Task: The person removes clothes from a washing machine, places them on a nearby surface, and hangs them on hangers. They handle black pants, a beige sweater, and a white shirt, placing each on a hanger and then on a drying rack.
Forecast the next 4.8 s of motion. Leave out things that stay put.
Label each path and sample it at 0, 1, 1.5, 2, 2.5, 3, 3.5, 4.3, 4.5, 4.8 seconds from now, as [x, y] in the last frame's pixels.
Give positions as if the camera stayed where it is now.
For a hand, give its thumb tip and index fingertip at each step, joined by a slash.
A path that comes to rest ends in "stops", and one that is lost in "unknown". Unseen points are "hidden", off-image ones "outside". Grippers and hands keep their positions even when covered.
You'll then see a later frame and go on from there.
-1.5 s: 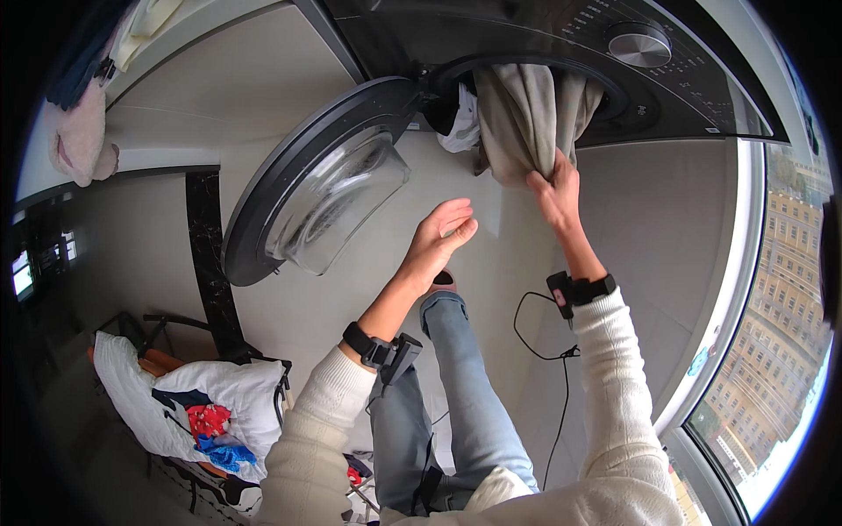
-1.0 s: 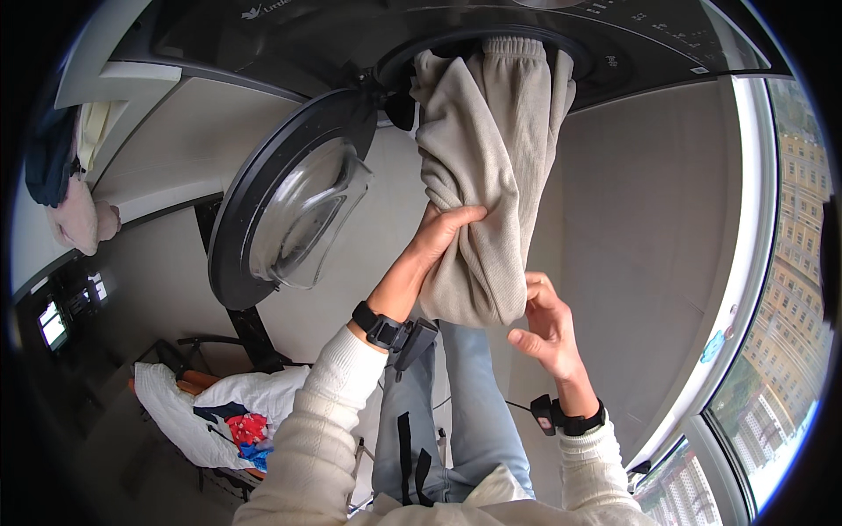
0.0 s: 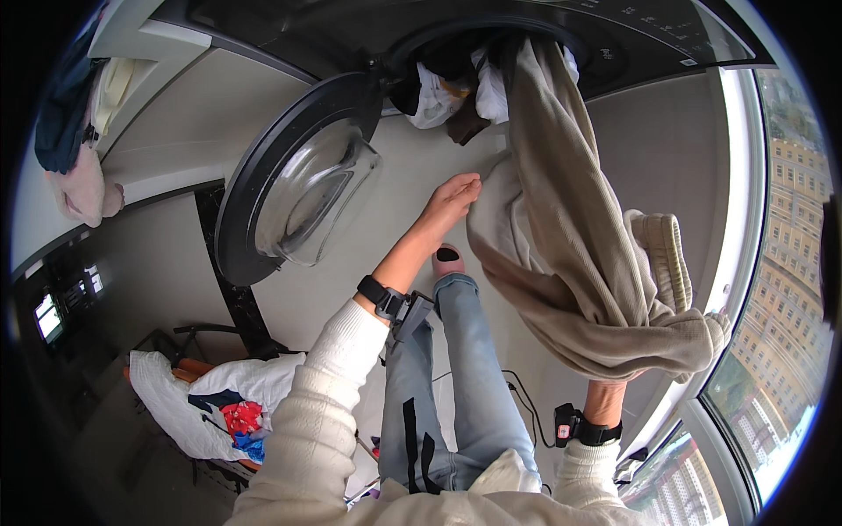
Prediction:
beige sweatpants: [579, 256] outside outside outside outside outside hidden outside hidden hidden
left hand: [477, 174]/[482, 176] outside unknown
right hand: [648, 354]/[637, 305] outside outside outside unknown

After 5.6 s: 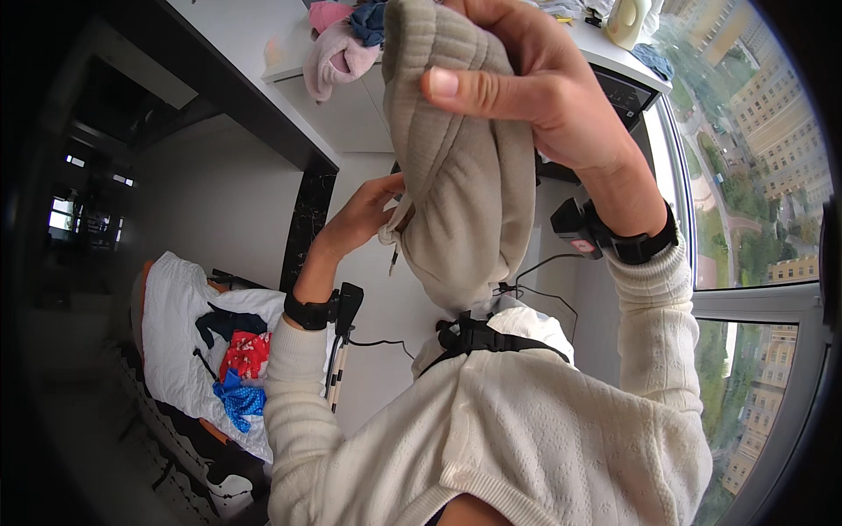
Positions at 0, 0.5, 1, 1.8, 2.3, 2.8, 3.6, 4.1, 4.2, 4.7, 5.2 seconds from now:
beige sweatpants: [463, 178] [414, 193] [378, 220] [393, 375] [419, 366] [372, 343] [336, 232] [339, 191] [334, 185] [311, 191] [320, 195]
left hand: [405, 218]/[417, 185] [295, 212]/[270, 204] [270, 263]/[252, 260] [302, 434]/[291, 443] [376, 444]/[346, 458] [332, 365]/[305, 377] [270, 296]/[269, 295] [232, 226]/[227, 233] [223, 214]/[218, 222] [185, 210]/[192, 230] [200, 213]/[205, 229]
right hand: [434, 103]/[435, 66] [514, 111]/[500, 54] [482, 149]/[478, 133] [365, 166]/[356, 163] [403, 162]/[389, 152] [404, 193]/[338, 177] [283, 290]/[291, 272] [444, 53]/[443, 55] [458, 37]/[457, 40] [494, 6]/[493, 6] [596, 26]/[600, 29]

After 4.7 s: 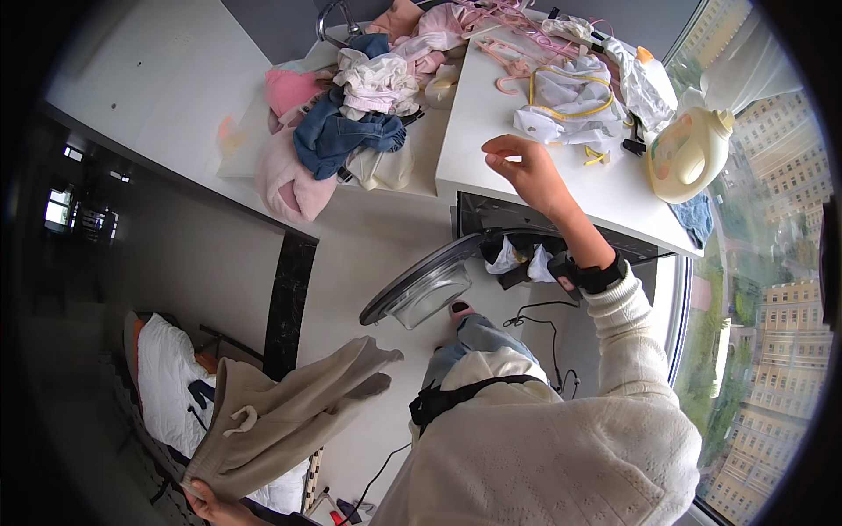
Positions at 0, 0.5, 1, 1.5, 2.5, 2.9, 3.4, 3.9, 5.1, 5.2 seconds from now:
beige sweatpants: [276, 418] [285, 425] [299, 401] [293, 394] [259, 468] [257, 460] [258, 437] [253, 442] [273, 441] [265, 442]
black clip hanger: [634, 139] [630, 132] [661, 67] [705, 117] [237, 381] [225, 392] [224, 442] [218, 440] [230, 372] [209, 373]
left hand: [190, 480]/[196, 473] [200, 478]/[206, 478] [202, 464]/[214, 461] [201, 441]/[203, 430] [231, 466]/[211, 448] [219, 458]/[203, 440] [236, 441]/[219, 426] [228, 440]/[208, 428] [229, 433]/[213, 424] [211, 441]/[193, 429]
right hand: [495, 158]/[494, 150] [632, 131]/[636, 131] [669, 81]/[660, 78] [704, 162]/[681, 133] [287, 377]/[284, 358] [273, 368]/[250, 351] [207, 439]/[182, 408] [205, 421]/[185, 396] [249, 248]/[238, 206] [287, 245]/[282, 200]

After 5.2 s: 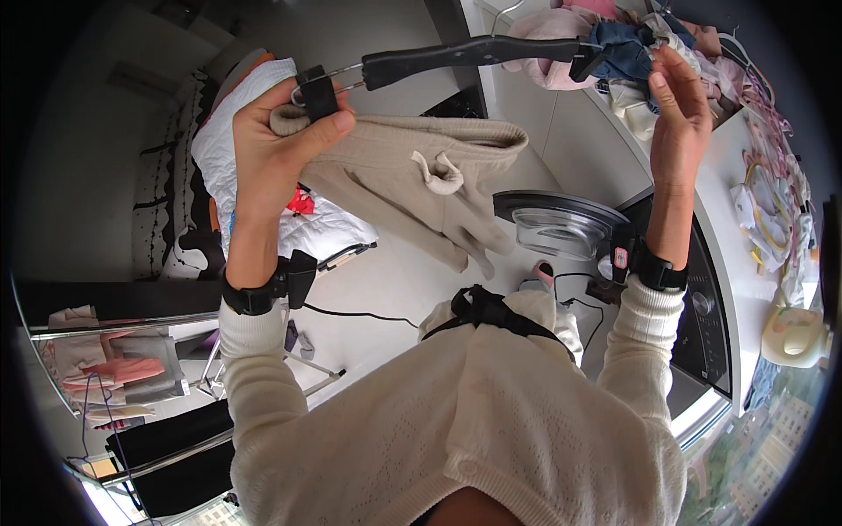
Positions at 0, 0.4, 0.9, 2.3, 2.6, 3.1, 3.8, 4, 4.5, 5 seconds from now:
beige sweatpants: [414, 178] [359, 169] [320, 154] [401, 196] [426, 188] [447, 176] [417, 171] [413, 175] [414, 195] [432, 135]
black clip hanger: [474, 53] [239, 32] [178, 58] [352, 140] [343, 150] [382, 143] [362, 137] [368, 130] [376, 135] [379, 82]
left hand: [350, 118]/[341, 91] [185, 120]/[190, 94] [135, 187]/[141, 163] [347, 84]/[344, 62] [325, 88]/[332, 67] [370, 90]/[379, 71] [361, 89]/[378, 69] [358, 95]/[367, 70] [383, 100]/[378, 75] [388, 318]/[437, 254]
right hand: [634, 69]/[643, 46] [447, 97]/[440, 77] outside [392, 106]/[400, 85] [424, 106]/[418, 79] [438, 91]/[434, 69] [410, 93]/[408, 66] [408, 93]/[411, 65] [403, 115]/[399, 88] [429, 12]/[444, 9]

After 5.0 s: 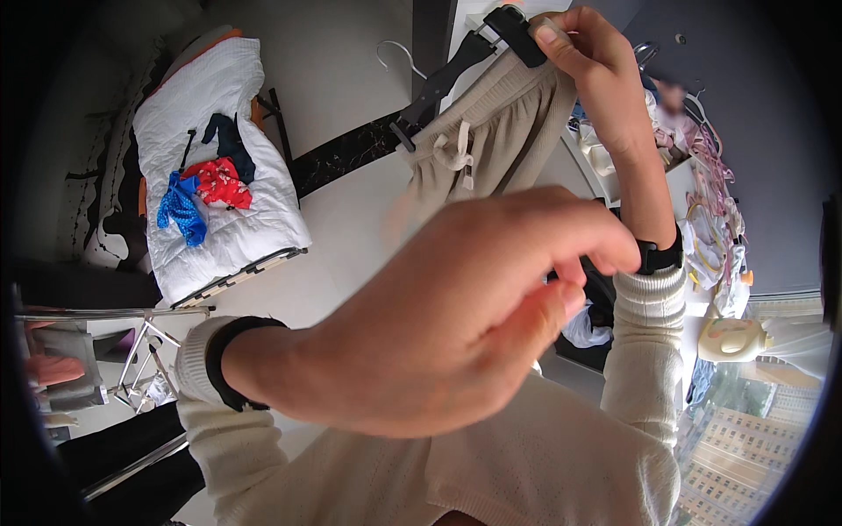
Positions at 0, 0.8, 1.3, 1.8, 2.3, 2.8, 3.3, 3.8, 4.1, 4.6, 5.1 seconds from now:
beige sweatpants: [487, 138] [475, 134] [397, 121] [323, 170] [273, 389] [282, 495] outside outside outside [133, 513] [98, 474]
black clip hanger: [450, 72] [387, 48] outside hidden outside outside outside hidden hidden hidden hidden
left hand: [580, 291]/[616, 237] [291, 146]/[286, 114] [176, 118]/[187, 102] [51, 359]/[51, 348] outside outside outside outside unknown
right hand: [535, 33]/[539, 35] outside outside outside outside/[242, 510] outside outside outside outside [142, 491]/[143, 493] [143, 476]/[141, 478]

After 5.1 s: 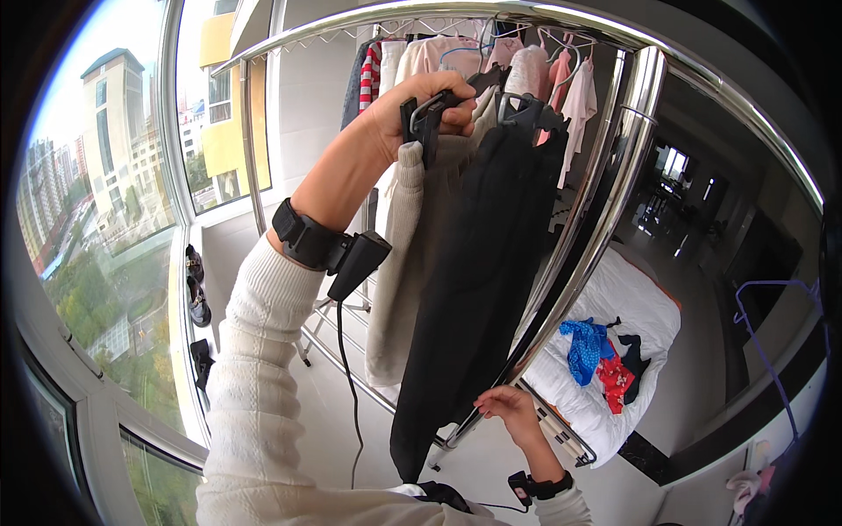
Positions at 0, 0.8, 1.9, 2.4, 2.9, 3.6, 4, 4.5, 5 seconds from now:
beige sweatpants: [408, 250] [595, 408] hidden hidden hidden hidden hidden hidden hidden
left hand: [473, 84]/[465, 103] [635, 504]/[602, 494] unknown
right hand: [487, 403]/[479, 397] [580, 502]/[576, 499] outside unknown

